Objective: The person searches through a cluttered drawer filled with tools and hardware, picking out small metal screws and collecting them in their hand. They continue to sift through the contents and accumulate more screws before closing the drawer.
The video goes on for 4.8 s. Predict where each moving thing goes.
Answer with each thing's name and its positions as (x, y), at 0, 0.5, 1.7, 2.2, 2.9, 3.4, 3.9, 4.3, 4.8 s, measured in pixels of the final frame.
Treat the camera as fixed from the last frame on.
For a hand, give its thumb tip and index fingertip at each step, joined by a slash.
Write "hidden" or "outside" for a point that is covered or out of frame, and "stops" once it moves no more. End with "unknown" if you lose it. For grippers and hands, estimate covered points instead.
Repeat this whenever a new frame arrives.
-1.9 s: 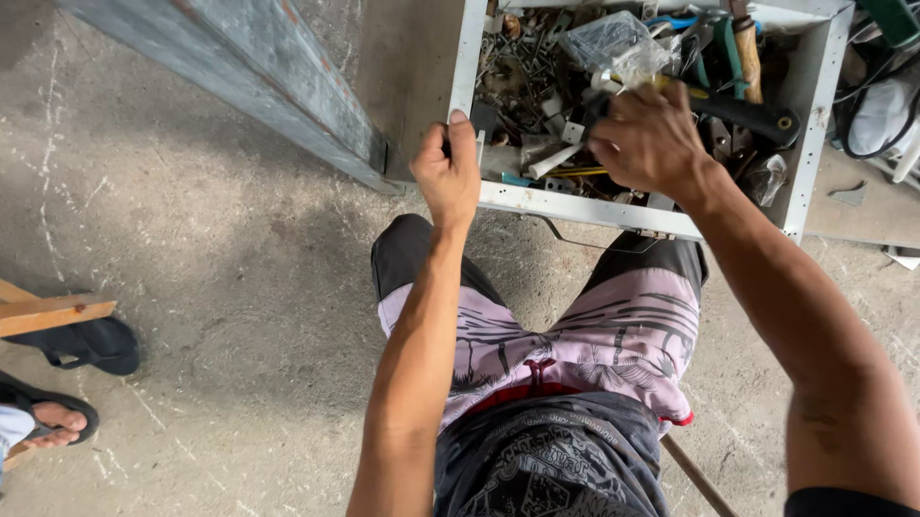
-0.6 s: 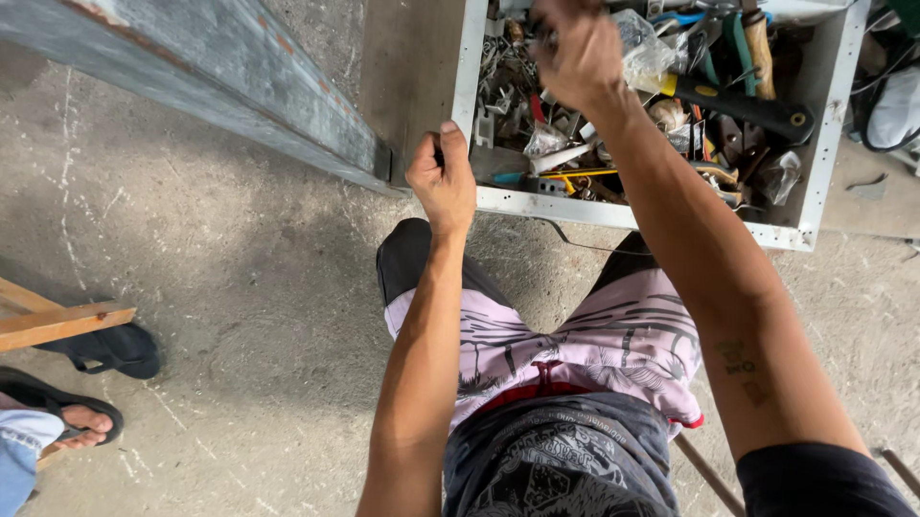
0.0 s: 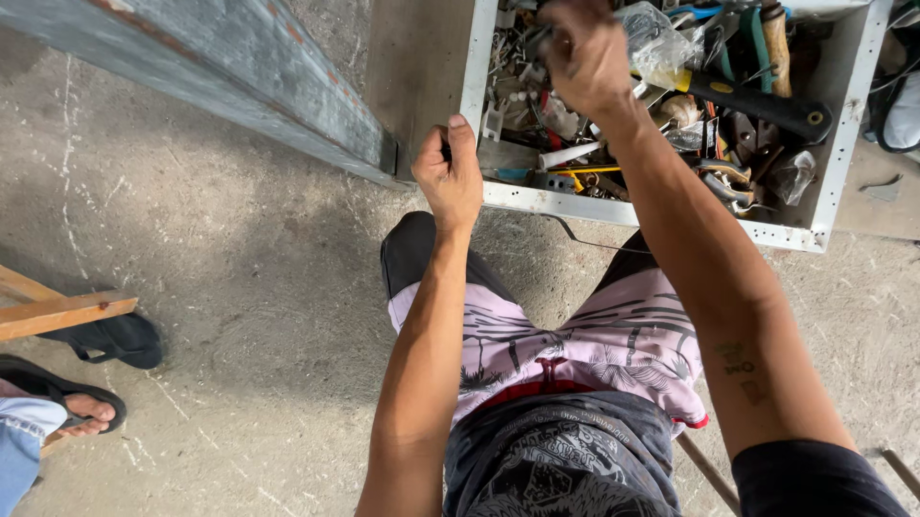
clear plastic bag of hardware: (644, 32) (628, 37) (561, 21) (625, 40) stops
right hand: (550, 43)/(539, 21) (555, 82)/(525, 87) (585, 11)/(586, 1) (539, 110)/(547, 101) (588, 41)/(579, 39) (548, 106)/(562, 107) (520, 100)/(508, 80) (513, 105)/(517, 102) (515, 85)/(517, 78)

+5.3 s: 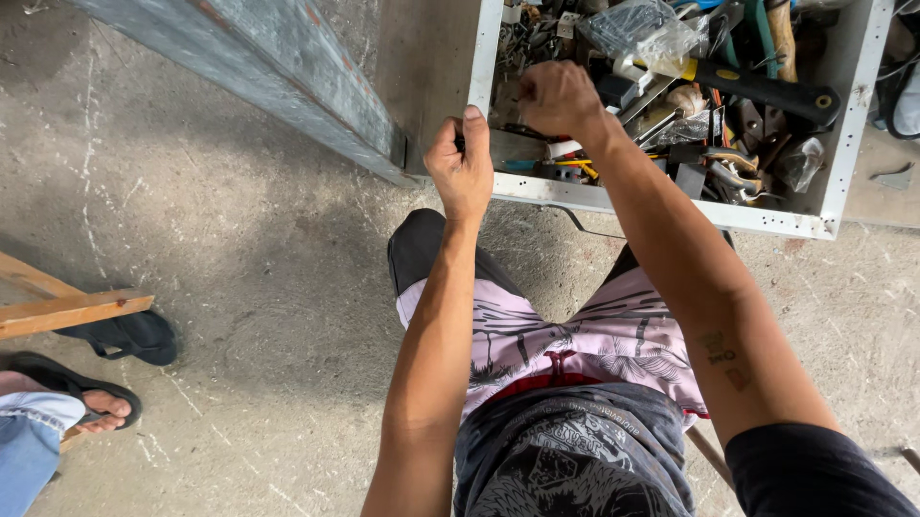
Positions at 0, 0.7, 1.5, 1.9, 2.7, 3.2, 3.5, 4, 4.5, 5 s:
left hand: (474, 113)/(477, 145) (475, 112)/(475, 149) (474, 110)/(474, 145) (473, 111)/(474, 147) (474, 113)/(475, 149) (475, 111)/(478, 145) (477, 111)/(475, 147) (473, 112)/(476, 147) (472, 113)/(474, 146) (439, 161)/(460, 188)
right hand: (531, 105)/(524, 100) (500, 93)/(496, 77) (526, 111)/(508, 102) (518, 110)/(514, 100) (555, 52)/(554, 60) (547, 77)/(527, 58) (538, 102)/(537, 87) (605, 92)/(599, 92) (509, 99)/(523, 91) (691, 114)/(680, 129)

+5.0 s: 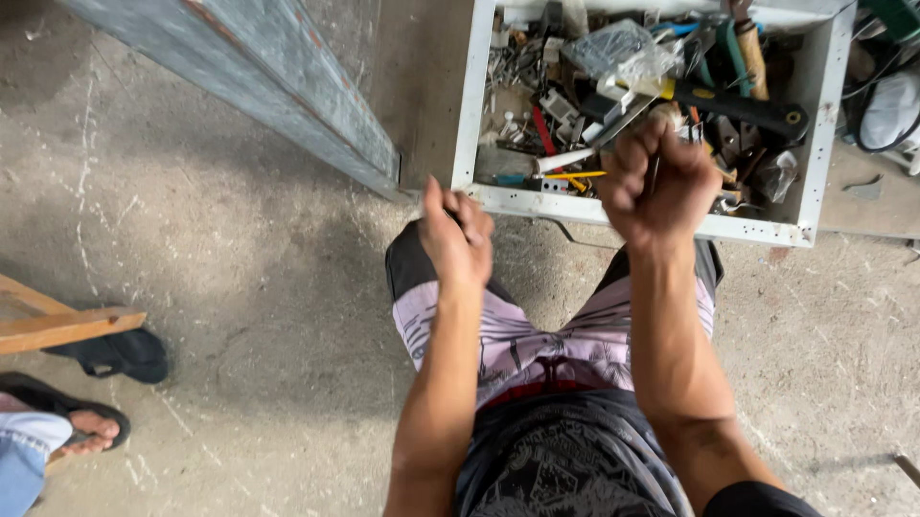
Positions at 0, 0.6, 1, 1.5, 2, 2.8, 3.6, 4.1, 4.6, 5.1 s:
bunch of small dark screws: (454, 218) (477, 269) (491, 299) (475, 309) (497, 295) (489, 322) (483, 326) stops
left hand: (433, 183)/(452, 208) (496, 263)/(521, 267) (474, 262)/(483, 288) (458, 273)/(469, 296) (476, 262)/(494, 269) (475, 277)/(482, 307) (467, 283)/(475, 312) stops
right hand: (668, 136)/(659, 151) (501, 307)/(503, 297) (558, 175)/(556, 178) (555, 90)/(539, 84) (549, 239)/(537, 238) (503, 172)/(508, 144) (546, 91)/(545, 96) (553, 139)/(539, 133) (569, 106)/(563, 97) (559, 144)/(540, 135)

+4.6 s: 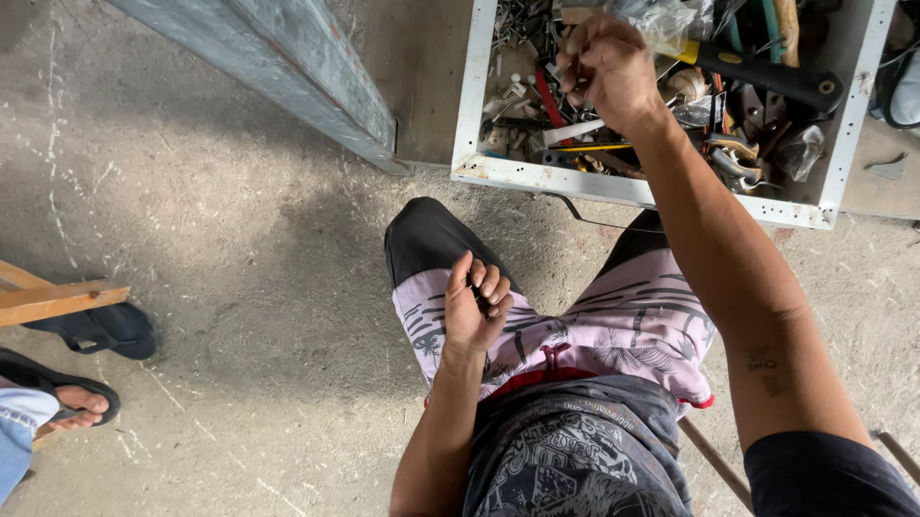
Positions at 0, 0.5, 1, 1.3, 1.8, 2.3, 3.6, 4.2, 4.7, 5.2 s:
bunch of small dark screws: (480, 299) (480, 302) (480, 300) (481, 296) (480, 295) (481, 296) (483, 294) (482, 295) (498, 277) (497, 301)
left hand: (464, 255)/(474, 284) (464, 253)/(474, 284) (464, 253)/(474, 283) (466, 252)/(475, 281) (465, 252)/(476, 281) (466, 252)/(476, 281) (469, 250)/(479, 279) (467, 250)/(477, 277) (481, 244)/(503, 252) (486, 249)/(492, 282)
right hand: (584, 63)/(578, 52) (569, 107)/(548, 97) (574, 104)/(568, 98) (610, 44)/(609, 43) (577, 25)/(540, 54) (559, 66)/(542, 55) (575, 49)/(573, 47) (546, 88)/(538, 71) (521, 264)/(496, 247) (598, 121)/(574, 99)

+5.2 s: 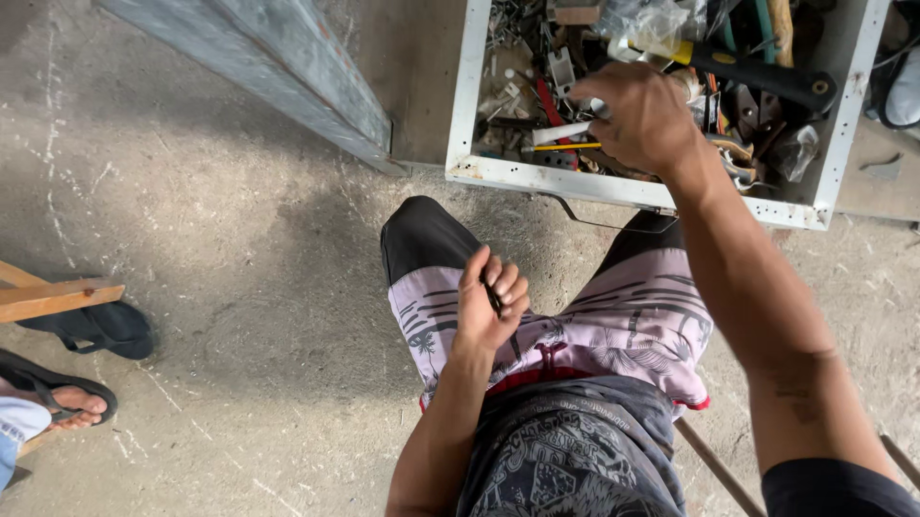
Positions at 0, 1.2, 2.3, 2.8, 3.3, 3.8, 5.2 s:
bunch of small dark screws: (493, 297) (491, 302) (504, 272) (495, 290) (496, 293) (503, 290) (501, 297)
yellow pencil: (566, 146) outside (704, 9) stops
white plastic nozzle: (561, 132) outside hidden hidden hidden hidden hidden
small yellow-handled tool: hidden (563, 147) (563, 147) (563, 147) (563, 147) (563, 147) (517, 74)
left hand: (482, 246)/(488, 279) (480, 254)/(486, 282) (485, 240)/(503, 255) (485, 253)/(496, 274) (485, 256)/(496, 277) (489, 252)/(504, 268) (491, 259)/(498, 281)
right hand: (592, 116)/(568, 94) (643, 2)/outside (554, 229)/(546, 226) (558, 88)/(540, 88) (560, 114)/(540, 85) (572, 72)/(581, 77) (563, 59)/(557, 57)

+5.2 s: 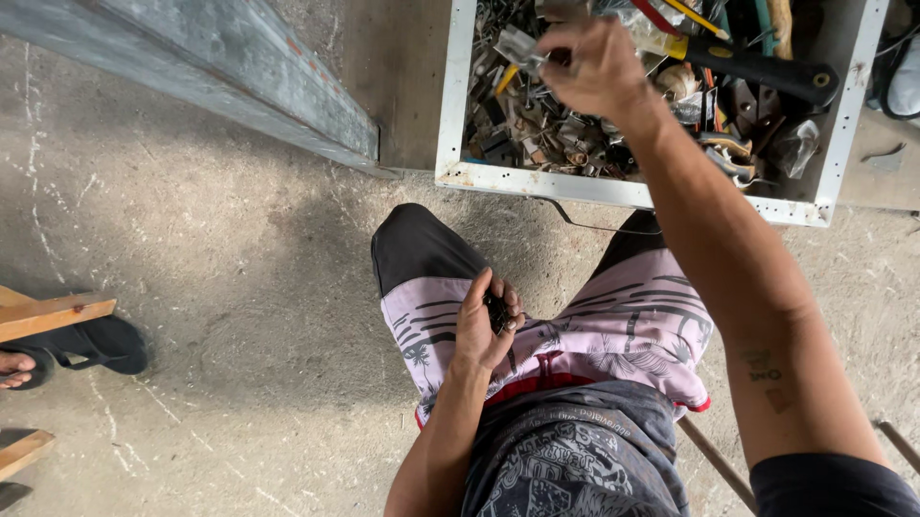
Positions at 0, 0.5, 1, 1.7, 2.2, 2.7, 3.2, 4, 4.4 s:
right hand: (553, 62)/(546, 60) (553, 117)/(524, 132) (554, 57)/(541, 71) (510, 111)/(524, 101) (598, 35)/(588, 42) (557, 114)/(534, 111) (556, 117)/(544, 112) (562, 110)/(537, 106) (557, 105)/(562, 110)

